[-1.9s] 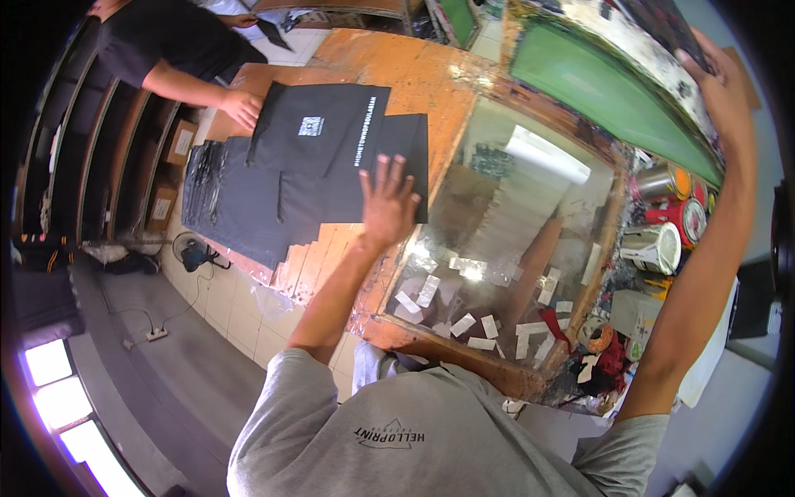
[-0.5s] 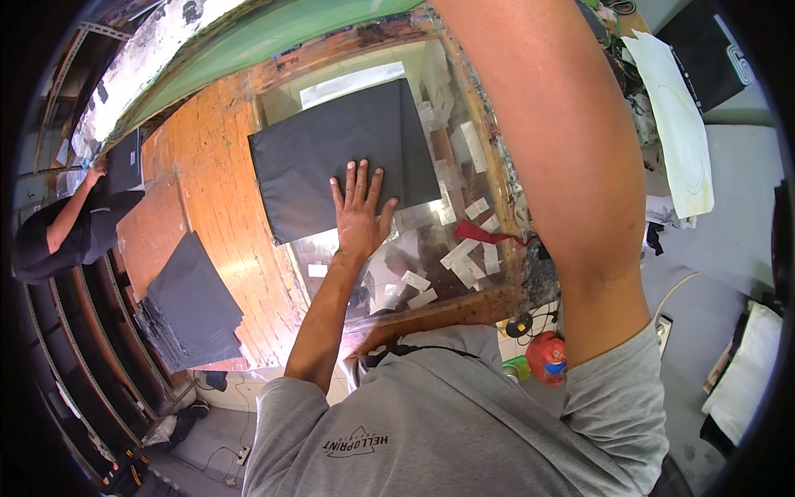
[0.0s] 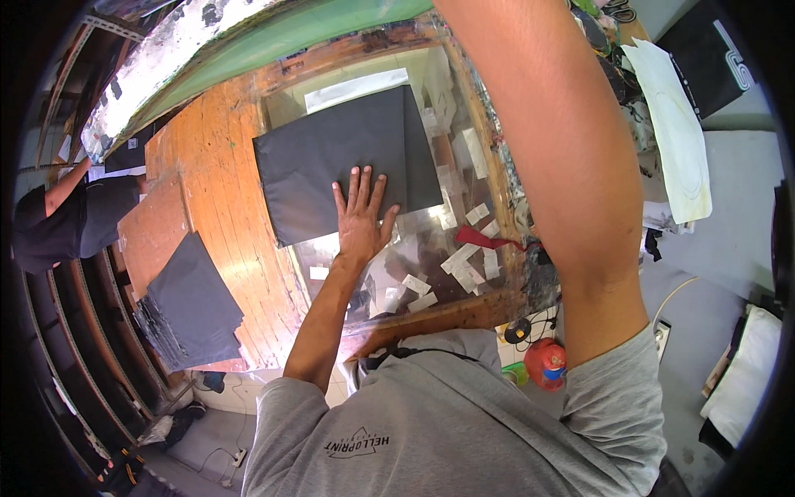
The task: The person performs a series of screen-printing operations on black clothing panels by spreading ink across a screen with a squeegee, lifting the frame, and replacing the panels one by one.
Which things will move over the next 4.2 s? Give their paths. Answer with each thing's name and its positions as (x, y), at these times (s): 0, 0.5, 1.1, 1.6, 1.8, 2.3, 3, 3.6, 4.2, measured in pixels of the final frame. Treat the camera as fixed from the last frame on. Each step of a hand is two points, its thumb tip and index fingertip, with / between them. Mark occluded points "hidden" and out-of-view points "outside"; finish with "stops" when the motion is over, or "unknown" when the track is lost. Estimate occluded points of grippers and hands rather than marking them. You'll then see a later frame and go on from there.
screen-printing frame with green mesh: (255, 43) (310, 141) (363, 142) (366, 142) (366, 142) (369, 140) (367, 141) (273, 96) outside
dark squeegee: hidden (249, 75) (353, 63) (389, 225) (389, 220) (381, 193) (377, 208) (204, 17) hidden
black panel: (348, 168) (270, 192) (270, 192) (270, 192) (270, 192) (270, 192) (270, 192) (343, 169) (266, 189)
left hand: (393, 208)/(381, 177) (358, 236)/(324, 201) (359, 259)/(365, 259) (362, 257)/(365, 255) (363, 256)/(366, 251) (359, 260)/(366, 256) (357, 267)/(360, 262) (265, 192)/(268, 195) (211, 217)/(205, 225)
right hand: outside (313, 97)/(272, 50) (365, 71)/(345, 64) (402, 241)/(376, 222) (399, 235)/(375, 215) (387, 208)/(366, 192) (396, 223)/(366, 206) outside unknown

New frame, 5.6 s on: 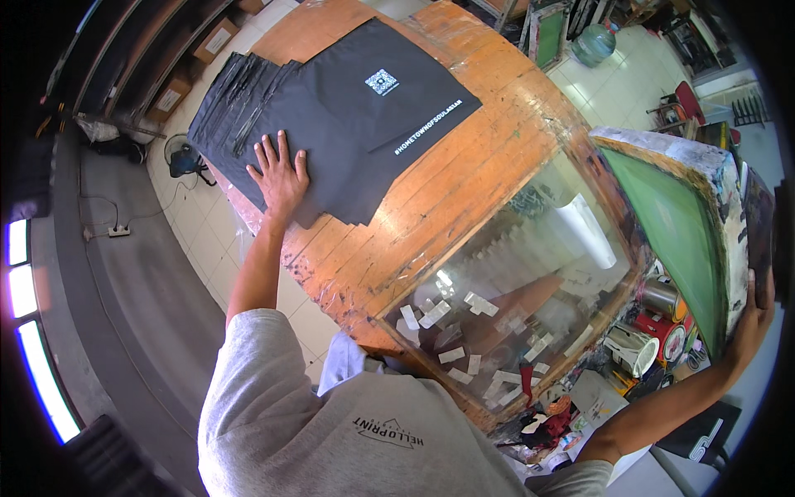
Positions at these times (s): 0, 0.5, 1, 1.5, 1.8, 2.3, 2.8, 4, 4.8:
screen-printing frame with green mesh: (677, 230) (673, 222) (667, 220) (674, 232) (685, 237) (690, 258) (690, 278) (695, 279) (562, 264)
dark squeegee: (759, 230) (753, 226) (743, 218) (741, 219) (736, 217) (732, 272) hidden hidden (594, 259)
black panel: hidden hidden (384, 164) (422, 170) (430, 172) (427, 166) (512, 213) (525, 241) (507, 207)
bunch of black panels: (325, 155) (345, 162) (369, 172) (422, 181) stops
left hand: (301, 152)/(279, 132) (349, 167)/(313, 146) (421, 211)/(400, 178) (339, 151)/(314, 124) (428, 191)/(417, 174) (459, 201)/(454, 197) (523, 287)/(544, 270) (510, 305)/(529, 284) (477, 310)/(475, 310)
right hand: (752, 277)/(764, 259) (747, 266)/(756, 247) (740, 260)/(750, 239) (737, 260)/(749, 238) (732, 258)/(746, 232) (735, 282)/(746, 258) (733, 289)/(735, 264) (736, 293)/(739, 255) (589, 272)/(592, 251)

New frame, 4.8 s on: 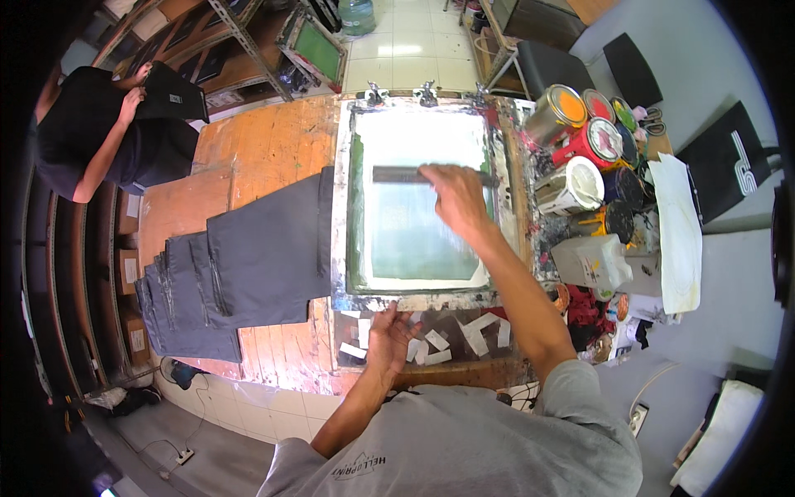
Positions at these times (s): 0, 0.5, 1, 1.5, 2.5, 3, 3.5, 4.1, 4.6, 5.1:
screen-printing frame with green mesh: (422, 205) (420, 206) (423, 205) (421, 204) (419, 204) (396, 106) (417, 87) (414, 92) (388, 98) (419, 104)
dark squeegee: (435, 175) (426, 192) (427, 274) (423, 236) (423, 203) hidden hidden hidden (477, 21) hidden
black panel: (325, 224) (325, 224) (325, 224) (325, 224) (376, 221) (400, 220) (178, 137) stops
black panel: (267, 248) (267, 248) (267, 248) (267, 248) (267, 248) (267, 248) (267, 248) (273, 264) (293, 249) (402, 215)
left hand: (390, 304)/(395, 303) (401, 312)/(396, 312) (397, 303)/(401, 295) (393, 310)/(397, 308) (368, 290)/(378, 280) (332, 223)/(325, 229) (253, 242)/(244, 246) (343, 263)/(332, 264) (357, 252)/(348, 236) (445, 252)/(447, 226)
right hand: (444, 188)/(425, 172) (431, 205)/(411, 190) (434, 293)/(416, 271) (426, 246)/(412, 233) (479, 221)/(445, 191) (477, 5)/outside outside (477, 9)/outside (473, 9)/outside (476, 22)/(452, 7)

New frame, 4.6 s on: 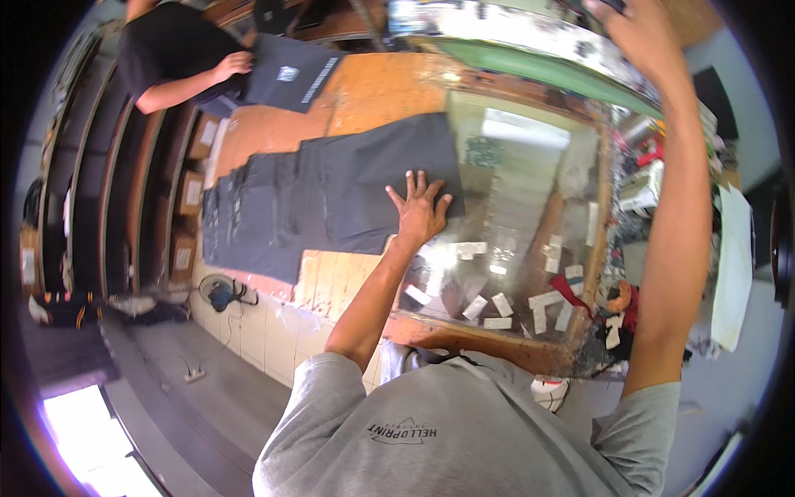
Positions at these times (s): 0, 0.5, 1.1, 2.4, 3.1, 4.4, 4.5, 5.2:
screen-printing frame with green mesh: (528, 47) (552, 58) (545, 57) (517, 169) (515, 171) (514, 174) (515, 170) (515, 84)
dark squeegee: (602, 7) hidden hidden (536, 176) (520, 216) (526, 146) (524, 179) hidden
black panel: (388, 180) (503, 174) (497, 181) (426, 162) (426, 162) (426, 162) (426, 162) (496, 175)
left hand: (446, 202)/(439, 186) (528, 224)/(534, 199) (511, 234)/(512, 206) (469, 254)/(475, 261) (479, 264)/(477, 264) (472, 266)/(469, 264) (473, 266)/(468, 263) (415, 167)/(406, 172)
right hand: outside (601, 8)/outside (593, 10)/outside (543, 191)/(532, 166) (519, 234)/(509, 207) (530, 158)/(516, 139) (531, 195)/(516, 170) (611, 44)/(585, 10)

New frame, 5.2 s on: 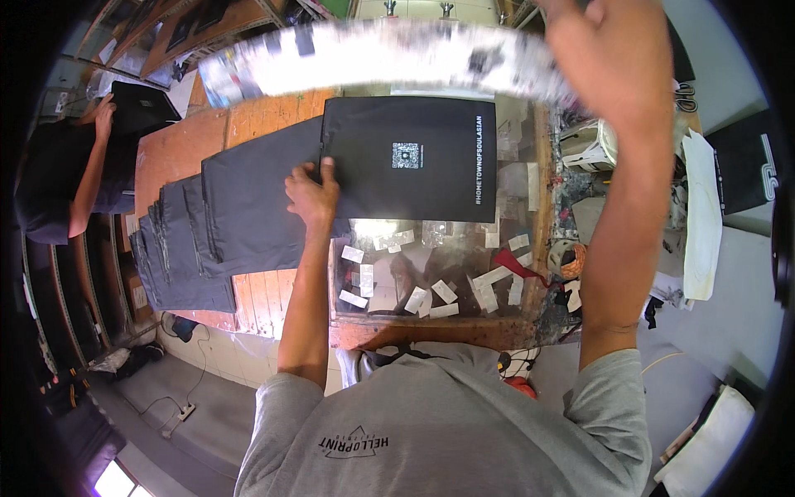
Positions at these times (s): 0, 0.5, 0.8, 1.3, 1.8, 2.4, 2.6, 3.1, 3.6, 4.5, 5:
screen-printing frame with green mesh: (391, 56) (430, 19) (448, 3) (451, 6) (440, 14) (433, 12) (439, 11) (428, 18) (419, 15) (461, 132) (436, 142)
dark squeegee: hidden hidden outside outside hidden hidden hidden hidden hidden (457, 81) (456, 68)
black panel: (407, 158) (307, 148) (186, 61) stops
black panel: (258, 205) (258, 205) (258, 205) (259, 213) (416, 163) (422, 161) (420, 161) (415, 160) (411, 159) (329, 156) (329, 156)
left hand: (321, 160)/(314, 167) (243, 175)/(239, 182) (285, 199)/(276, 203) (327, 206)/(322, 199) (457, 193)/(456, 163) (437, 216)/(430, 183) (438, 216)/(431, 184) (440, 209)/(426, 172) (437, 214)/(422, 173) (417, 245)/(389, 196) (397, 249)/(403, 248)

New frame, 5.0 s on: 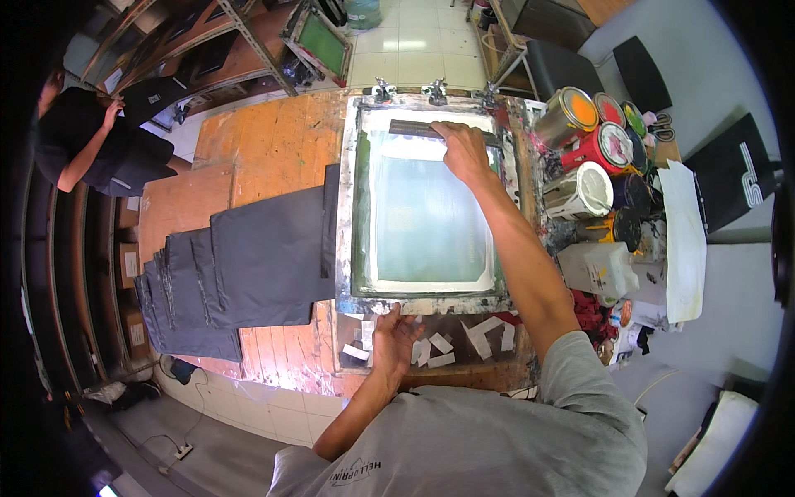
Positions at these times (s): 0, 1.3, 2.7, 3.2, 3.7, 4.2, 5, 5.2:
screen-printing frame with green mesh: (429, 205) (426, 205) (412, 107) (433, 76) (445, 90) (433, 103) stops
dark squeegee: (445, 132) (431, 221) hidden outside (509, 7) hidden hidden hidden
black panel: (330, 221) (330, 221) (405, 224) (241, 230) (275, 162) stops
black panel: (270, 255) (270, 255) (270, 255) (270, 255) (274, 273) (344, 231) (420, 224) (419, 224)
left hand: (395, 306)/(400, 304) (394, 312)/(397, 310) (331, 229)/(322, 235) (217, 242)/(210, 245) (316, 268)/(314, 267) (400, 250)/(397, 223) (432, 269)/(428, 239) (432, 268)/(428, 239)
right hand: (451, 146)/(433, 130) (435, 232)/(417, 214) (506, 8)/outside outside (497, 10)/outside (497, 19)/outside (511, 26)/outside (512, 32)/(469, 5)

